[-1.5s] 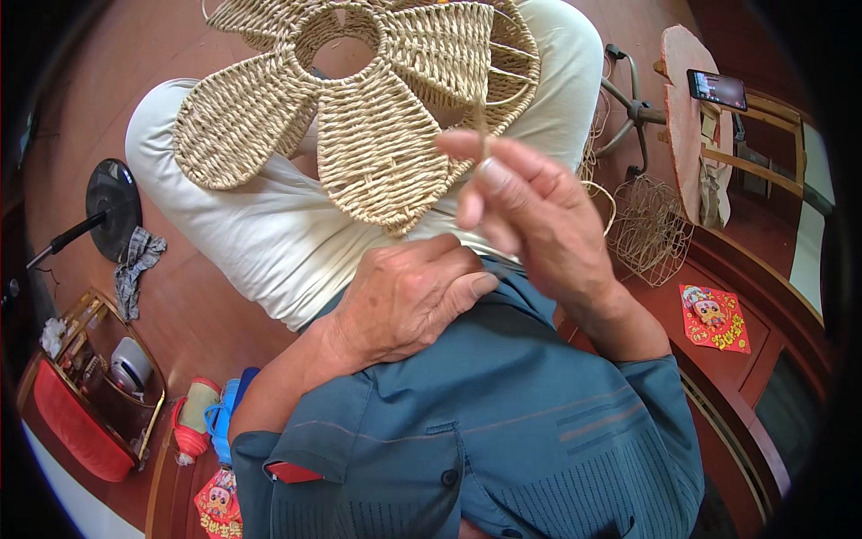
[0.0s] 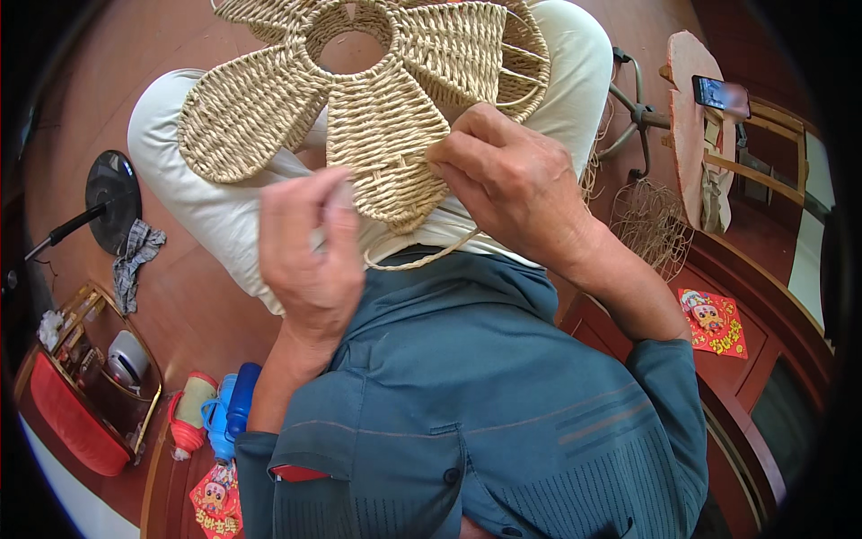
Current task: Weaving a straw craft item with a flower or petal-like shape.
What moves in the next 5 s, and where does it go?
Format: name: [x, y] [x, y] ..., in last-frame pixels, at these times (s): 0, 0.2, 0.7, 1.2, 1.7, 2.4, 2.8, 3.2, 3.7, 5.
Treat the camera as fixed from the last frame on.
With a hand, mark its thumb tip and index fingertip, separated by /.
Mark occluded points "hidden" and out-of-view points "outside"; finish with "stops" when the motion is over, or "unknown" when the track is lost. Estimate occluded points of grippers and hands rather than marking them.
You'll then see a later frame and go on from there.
woven straw basket with flower petals: [364, 81] [361, 80] [362, 78] [363, 84] [366, 63] [364, 67] [367, 75] [367, 75] [359, 76] [369, 80]
twisted straw cord: [431, 256] [429, 255] [428, 261] [426, 268] [416, 254] [404, 262] [401, 268] [399, 268] [242, 221] [274, 215]
left hand: [345, 194]/[339, 163] [348, 187]/[327, 146] [377, 187]/[368, 131] [385, 194]/[347, 110] [381, 195]/[350, 112] [330, 185]/[341, 141] [339, 192]/[347, 147] [360, 192]/[371, 162] [143, 285]/[142, 276] [216, 241]/[206, 206]
right hand: [443, 164]/[446, 157] [435, 161]/[446, 152] [440, 161]/[450, 154] [435, 168]/[438, 158] [407, 176]/[410, 163] [389, 175]/[391, 159] [394, 195]/[377, 178] [395, 202]/[371, 183] [450, 143]/[441, 122] [478, 150]/[453, 115]

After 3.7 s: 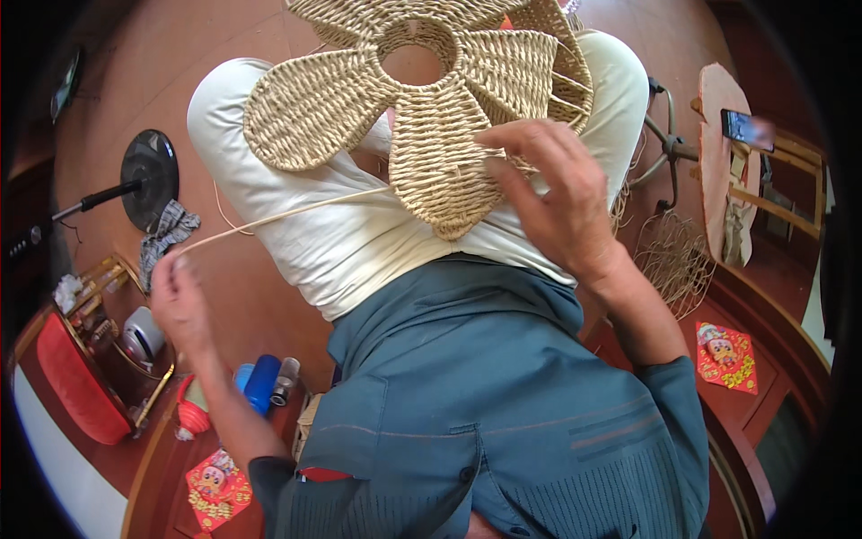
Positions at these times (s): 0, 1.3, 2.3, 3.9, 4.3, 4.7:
woven straw basket with flower petals: [418, 89] [424, 94] [421, 92] [402, 68] [411, 76] [420, 99]
twisted straw cord: [283, 214] [322, 211] [365, 170] [327, 177] [323, 175] [326, 184]
left hand: [176, 263]/[176, 255] [264, 227]/[257, 193] [370, 192]/[374, 156] [376, 223]/[395, 187] [366, 235]/[386, 189] [373, 234]/[404, 190]
right hand: [498, 161]/[492, 141] [521, 170]/[501, 135] [419, 207]/[409, 168] [433, 185]/[442, 178] [436, 184]/[448, 176] [453, 184]/[464, 179]

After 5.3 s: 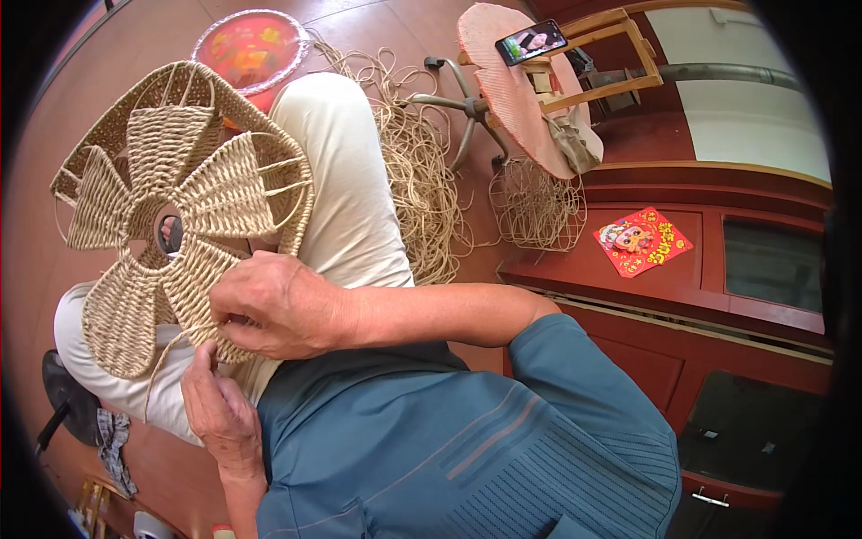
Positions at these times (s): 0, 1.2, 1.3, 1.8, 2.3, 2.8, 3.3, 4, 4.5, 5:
woven straw basket with flower petals: [178, 226] [192, 237] [192, 239] [188, 248] [178, 246] [176, 227] [176, 227] [188, 240] stops
twisted straw cord: [164, 350] [170, 375] [168, 377] [186, 388] [162, 429] [186, 379] [181, 382] [201, 358] stops
left hand: [209, 377]/[204, 339] [226, 338]/[193, 299] [226, 342]/[190, 301] [140, 420]/[141, 412] [103, 514]/[102, 515] [219, 429]/[225, 419] [172, 413]/[137, 379] [197, 381]/[190, 370] [186, 386]/[181, 378] [193, 382]/[188, 373]
right hand: [229, 332]/[232, 322] [232, 317]/[232, 311] [233, 320]/[231, 314] [245, 322]/[228, 316] [242, 320]/[221, 312] [212, 338]/[215, 359] [212, 339]/[230, 376] [265, 314]/[250, 307] [285, 308]/[276, 309] [298, 310]/[285, 310]

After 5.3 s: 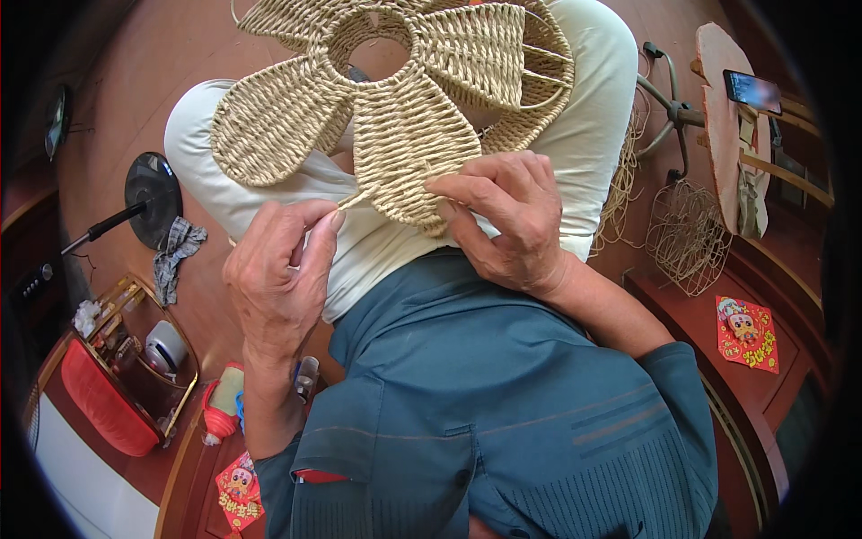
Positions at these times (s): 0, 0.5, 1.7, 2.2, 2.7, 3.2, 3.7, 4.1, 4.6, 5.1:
twisted straw cord: [353, 201] [305, 191] [272, 257] [274, 255] [275, 254] [275, 254] [265, 247] [265, 248] [265, 253] [336, 195]
left hand: [331, 219]/[327, 210] [340, 195]/[330, 173] [395, 188]/[379, 131] [400, 187]/[379, 129] [402, 185]/[379, 125] [403, 185]/[385, 126] [402, 189]/[399, 120] [404, 190]/[395, 118] [403, 184]/[388, 123] [318, 204]/[327, 188]
right hand: [456, 202]/[440, 186] [451, 173]/[435, 159] [439, 196]/[430, 172] [446, 198]/[432, 173] [445, 188]/[434, 168] [448, 196]/[434, 180] [443, 185]/[439, 171] [441, 179]/[443, 172] [447, 158]/[435, 148] [430, 152]/[434, 141]

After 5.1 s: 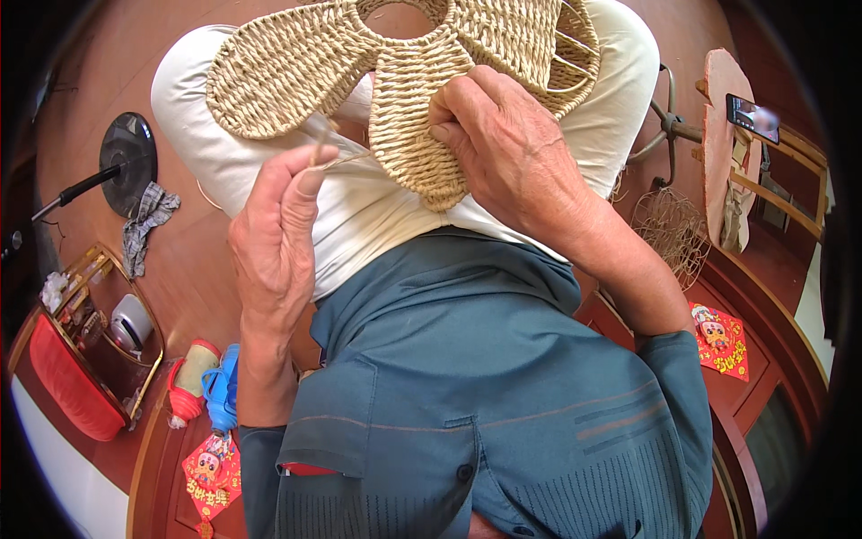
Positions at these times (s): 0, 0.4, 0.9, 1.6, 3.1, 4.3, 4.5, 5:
twisted straw cord: [337, 159] [378, 153] [394, 151] [394, 151] [404, 143] [416, 149] [414, 149] [256, 212]
left hand: [318, 167]/[326, 151] [361, 167]/[363, 151] [367, 182]/[392, 149] [360, 184]/[388, 152] [389, 151]/[359, 105] [406, 154]/[413, 99] [407, 155]/[412, 95] [429, 166]/[438, 125]
right hand: [444, 125]/[451, 114] [442, 124]/[449, 115] [443, 125]/[450, 117] [446, 128]/[452, 119] [446, 133]/[456, 120] [450, 155]/[457, 141] [445, 153]/[454, 142] [482, 142]/[484, 137]

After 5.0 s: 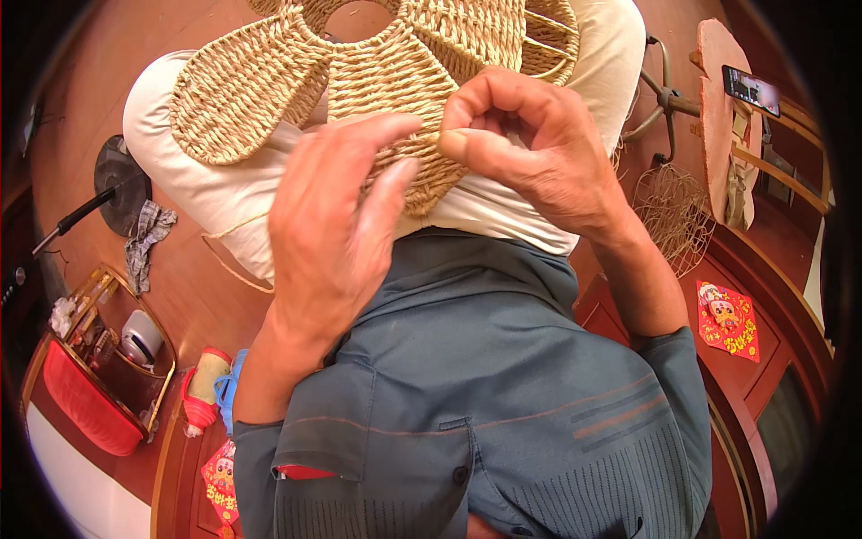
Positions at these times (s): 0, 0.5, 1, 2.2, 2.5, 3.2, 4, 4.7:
woven straw basket with flower petals: [370, 58] [387, 58] [384, 57] [389, 12] [392, 26] [368, 59] stops
twisted straw cord: [229, 237] [230, 229] [230, 226] [236, 221] [243, 272] [602, 130] [505, 123] [553, 118]
left hand: [398, 170]/[402, 127] [400, 146]/[411, 122] [398, 158]/[423, 132] [410, 140]/[442, 107] [402, 131]/[417, 95] [201, 165]/[203, 147] [277, 176]/[286, 172] [320, 162]/[347, 165]
right hand: [450, 139]/[454, 133] [495, 126]/[487, 96] [472, 138]/[450, 108] [458, 148]/[425, 131] [474, 114]/[457, 83] [740, 148]/[749, 131] [548, 117]/[555, 96] [643, 78]/[646, 58]

